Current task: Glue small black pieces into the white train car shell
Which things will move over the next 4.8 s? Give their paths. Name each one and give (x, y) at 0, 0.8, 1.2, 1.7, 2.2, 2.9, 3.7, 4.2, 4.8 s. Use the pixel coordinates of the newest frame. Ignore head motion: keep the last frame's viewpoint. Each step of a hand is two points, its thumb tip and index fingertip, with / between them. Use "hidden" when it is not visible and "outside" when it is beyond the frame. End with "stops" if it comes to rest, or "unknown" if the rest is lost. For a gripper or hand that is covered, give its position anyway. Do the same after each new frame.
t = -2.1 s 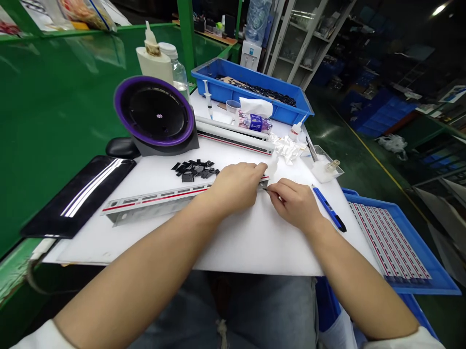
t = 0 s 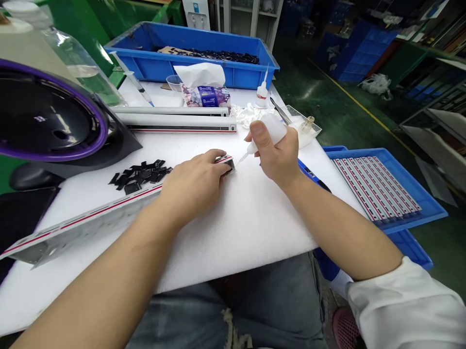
translucent white glue squeeze bottle: (268, 131) (261, 134) (261, 133) (261, 132) (262, 132) (263, 133) (263, 133) (294, 105) (238, 143)
right hand: (253, 121)/(252, 144) (247, 124)/(247, 142) (246, 123)/(246, 145) (246, 122)/(246, 145) (247, 121)/(247, 142) (247, 126)/(247, 144) (246, 127)/(248, 147) (301, 79)/(288, 102) (237, 146)/(239, 136)

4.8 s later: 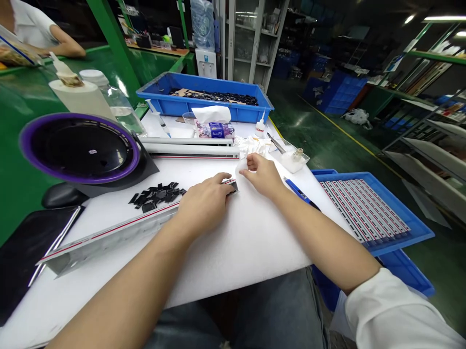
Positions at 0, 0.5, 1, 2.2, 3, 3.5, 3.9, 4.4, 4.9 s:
thin needle applicator with dark knob: hidden hidden (296, 150) (241, 178) (241, 177) (279, 159) (300, 149) hidden hidden
right hand: (241, 171)/(243, 163) (310, 133)/(311, 137) (299, 145)/(300, 145) (243, 174)/(248, 180) (243, 173)/(249, 178) (331, 126)/(331, 132) (306, 143)/(307, 144) (263, 185)/(262, 182) (259, 184)/(258, 187)

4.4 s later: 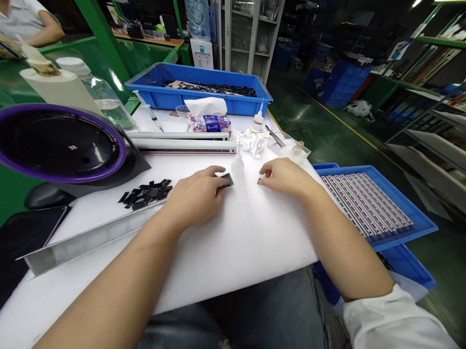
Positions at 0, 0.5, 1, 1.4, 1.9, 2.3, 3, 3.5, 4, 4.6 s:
white train car shell with red stripe: (131, 224) (133, 222) (136, 219) (211, 212) (225, 211) (209, 214) (200, 217) (219, 207) (218, 211) (218, 216)
translucent white glue squeeze bottle: (237, 167) (237, 167) (237, 167) (237, 167) (237, 167) (237, 167) (237, 167) (237, 167) (215, 164) (201, 202)
small black plastic piece: (259, 181) (254, 180) hidden hidden hidden (189, 205) hidden hidden hidden hidden
left hand: (223, 188)/(231, 187) (224, 186)/(230, 185) (223, 188)/(228, 181) (273, 195)/(270, 189) (159, 270)/(177, 234) (156, 243)/(150, 205) (150, 246)/(156, 231) (150, 245)/(164, 234) (173, 241)/(166, 236) (175, 241)/(167, 240)
right hand: (262, 181)/(260, 178) (257, 180)/(256, 183) (271, 151)/(266, 157) (294, 136)/(289, 134) (282, 144)/(278, 140) (206, 202)/(198, 206) (168, 229)/(148, 232) (234, 168)/(240, 148) (207, 172)/(198, 155) (172, 201)/(180, 211)

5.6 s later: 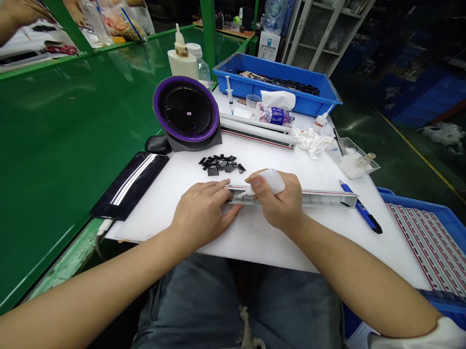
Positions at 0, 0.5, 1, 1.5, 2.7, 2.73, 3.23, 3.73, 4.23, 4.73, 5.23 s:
translucent white glue squeeze bottle: (268, 182) (270, 182) (271, 181) (271, 181) (301, 160) stops
thin needle applicator with dark knob: hidden hidden hidden hidden hidden hidden (364, 151) (324, 164) (250, 189) (238, 195) (242, 191)
right hand: (250, 177)/(249, 193) (253, 175)/(252, 193) (253, 176)/(254, 194) (252, 178)/(251, 194) (304, 172)/(304, 158) (308, 169)/(310, 154) (374, 149)/(373, 151) unknown

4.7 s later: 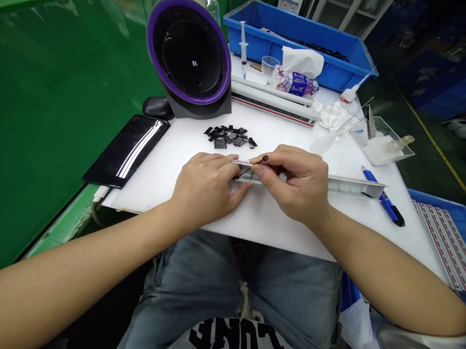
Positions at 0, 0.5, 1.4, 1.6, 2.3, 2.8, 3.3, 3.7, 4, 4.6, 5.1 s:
white train car shell with red stripe: (299, 179) (300, 180) (295, 175) (296, 177) (290, 174) (291, 173) (308, 161) (313, 157) (327, 144) (334, 144) (250, 172)
thin needle applicator with dark knob: (251, 167) (257, 163) (411, 131) hidden hidden hidden hidden hidden hidden hidden hidden
left hand: (247, 181)/(240, 176) (247, 181)/(240, 175) (245, 176)/(237, 176) (245, 177)/(235, 176) (241, 179)/(232, 174) (239, 177)/(231, 176) unknown
right hand: (256, 167)/(250, 168) (261, 165)/(256, 167) (438, 124)/(432, 124) (424, 120)/(437, 113) (291, 185)/(279, 168) (294, 183)/(279, 165) (310, 171)/(296, 162) (310, 164)/(297, 152) (325, 155)/(319, 125) (392, 122)/(342, 106) outside/(428, 103)

